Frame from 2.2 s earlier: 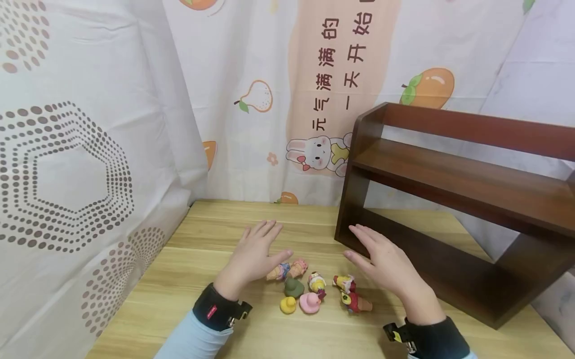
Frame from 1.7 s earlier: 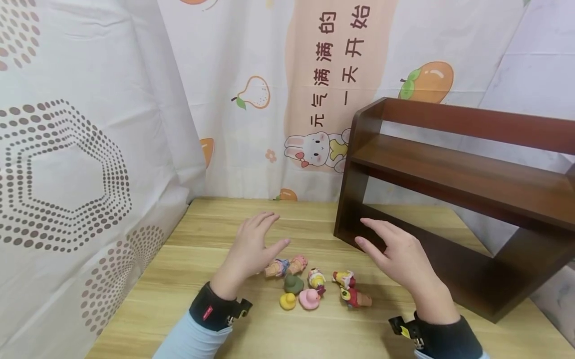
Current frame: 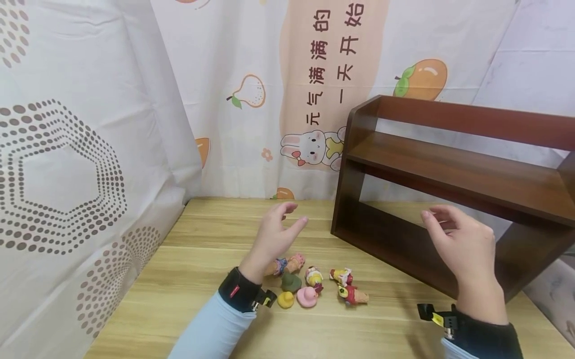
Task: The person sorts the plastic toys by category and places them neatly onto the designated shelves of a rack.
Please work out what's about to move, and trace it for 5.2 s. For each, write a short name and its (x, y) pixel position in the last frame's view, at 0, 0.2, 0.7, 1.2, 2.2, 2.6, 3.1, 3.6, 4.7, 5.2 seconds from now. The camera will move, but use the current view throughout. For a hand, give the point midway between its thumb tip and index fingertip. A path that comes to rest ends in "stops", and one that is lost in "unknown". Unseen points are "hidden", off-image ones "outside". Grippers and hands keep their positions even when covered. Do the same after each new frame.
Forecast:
left hand: (308, 213) (314, 210) (332, 204) (341, 200) (346, 193) (347, 186) (349, 179) stops
right hand: (436, 213) (447, 211) (475, 210) (512, 214) outside outside outside outside unknown

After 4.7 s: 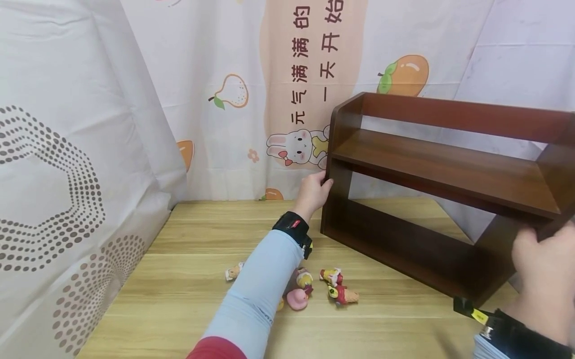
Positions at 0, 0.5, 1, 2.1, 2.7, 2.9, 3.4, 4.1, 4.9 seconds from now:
dark wooden two-tier rack: (438, 189) (438, 189) (436, 189) (409, 184) (394, 183) (386, 182) (365, 180) (347, 178) (328, 177)
left hand: (337, 175) (338, 176) (336, 178) (316, 177) (305, 179) (300, 180) (284, 180) (269, 185) (250, 193)

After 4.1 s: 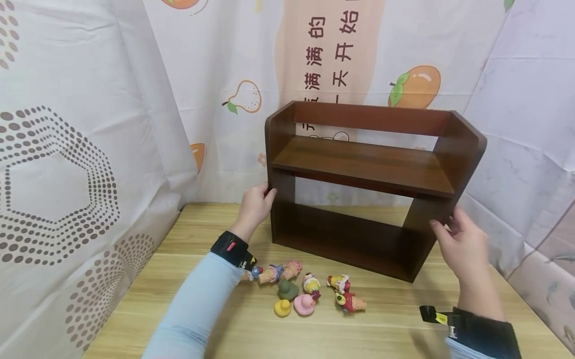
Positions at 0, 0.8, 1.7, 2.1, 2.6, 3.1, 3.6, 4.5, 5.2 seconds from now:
dark wooden two-tier rack: (358, 184) (338, 183) (321, 183) (313, 184) (306, 183) stops
left hand: (279, 189) (261, 197) (243, 201) (237, 204) (229, 208) (223, 212) (224, 211) (228, 201) (230, 205)
right hand: (444, 211) (422, 209) (406, 205) (397, 203) (389, 199) (385, 198) (387, 199) (405, 197) (413, 201)

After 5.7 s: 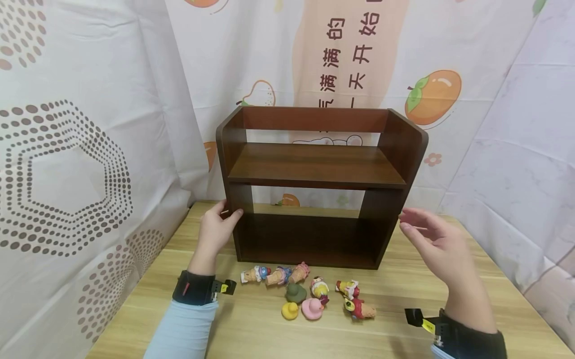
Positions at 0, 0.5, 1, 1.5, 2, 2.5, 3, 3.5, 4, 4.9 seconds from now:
right hand: (410, 221) (390, 233) (372, 244) (359, 260) (358, 280) (356, 294) (358, 308) stops

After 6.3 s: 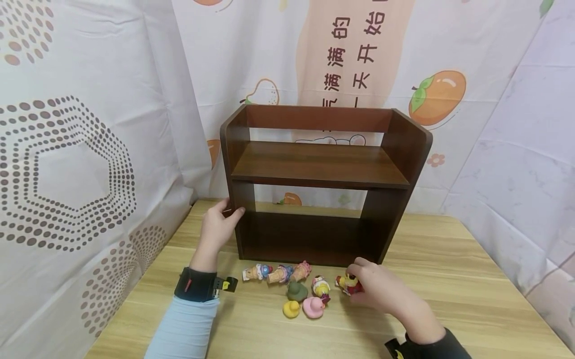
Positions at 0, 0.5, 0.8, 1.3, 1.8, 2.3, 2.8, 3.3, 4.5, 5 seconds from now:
green alien figurine in red outfit: (354, 285) (354, 276) (355, 271) (357, 261) (359, 252) (363, 245) (369, 239) (373, 232) (387, 198) (392, 182)
right hand: (356, 289) (355, 279) (356, 274) (358, 261) (362, 250) (368, 245) (374, 237) (380, 233) (397, 196) (401, 181)

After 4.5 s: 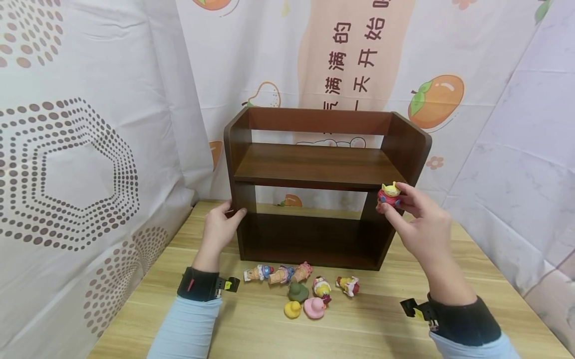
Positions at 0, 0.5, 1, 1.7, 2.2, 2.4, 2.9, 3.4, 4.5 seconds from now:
green alien figurine in red outfit: (388, 198) (392, 183) (391, 172) (384, 165) (380, 163) stops
right hand: (397, 197) (401, 182) (400, 169) (391, 159) (388, 154) stops

